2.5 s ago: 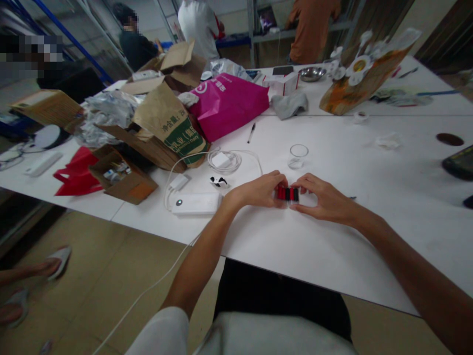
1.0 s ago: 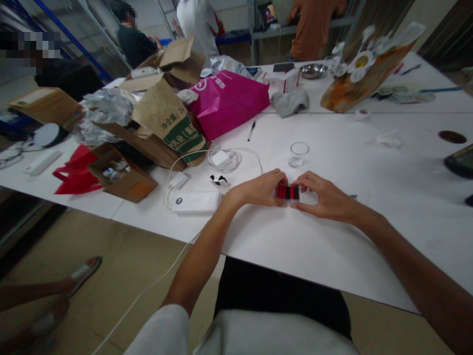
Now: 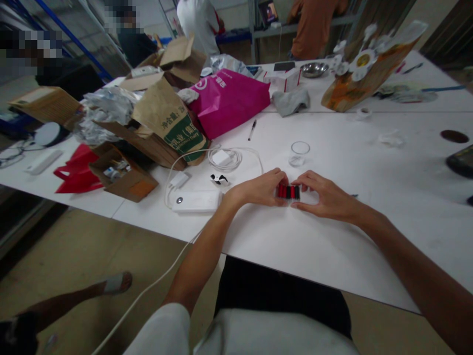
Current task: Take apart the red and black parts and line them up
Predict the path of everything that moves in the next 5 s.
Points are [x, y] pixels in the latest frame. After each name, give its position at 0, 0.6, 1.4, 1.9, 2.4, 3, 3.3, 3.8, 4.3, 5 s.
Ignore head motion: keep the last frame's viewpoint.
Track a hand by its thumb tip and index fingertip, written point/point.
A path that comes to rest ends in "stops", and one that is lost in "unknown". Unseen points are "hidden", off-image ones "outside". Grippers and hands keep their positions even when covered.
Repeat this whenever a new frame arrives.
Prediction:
left hand: [287, 205]/[287, 190] [287, 205]/[287, 190] [291, 206]/[288, 190] [289, 205]/[288, 190] [290, 204]/[288, 186] [278, 141]/[276, 156] [267, 132]/[271, 153] [272, 135]/[274, 155] [275, 135]/[276, 156] [276, 136]/[276, 156]
right hand: [294, 205]/[292, 188] [294, 205]/[293, 189] [294, 205]/[293, 189] [294, 205]/[293, 189] [296, 204]/[295, 184] [358, 201]/[357, 182] [350, 204]/[347, 191] [349, 203]/[345, 198] [349, 203]/[345, 198] [352, 205]/[350, 196]

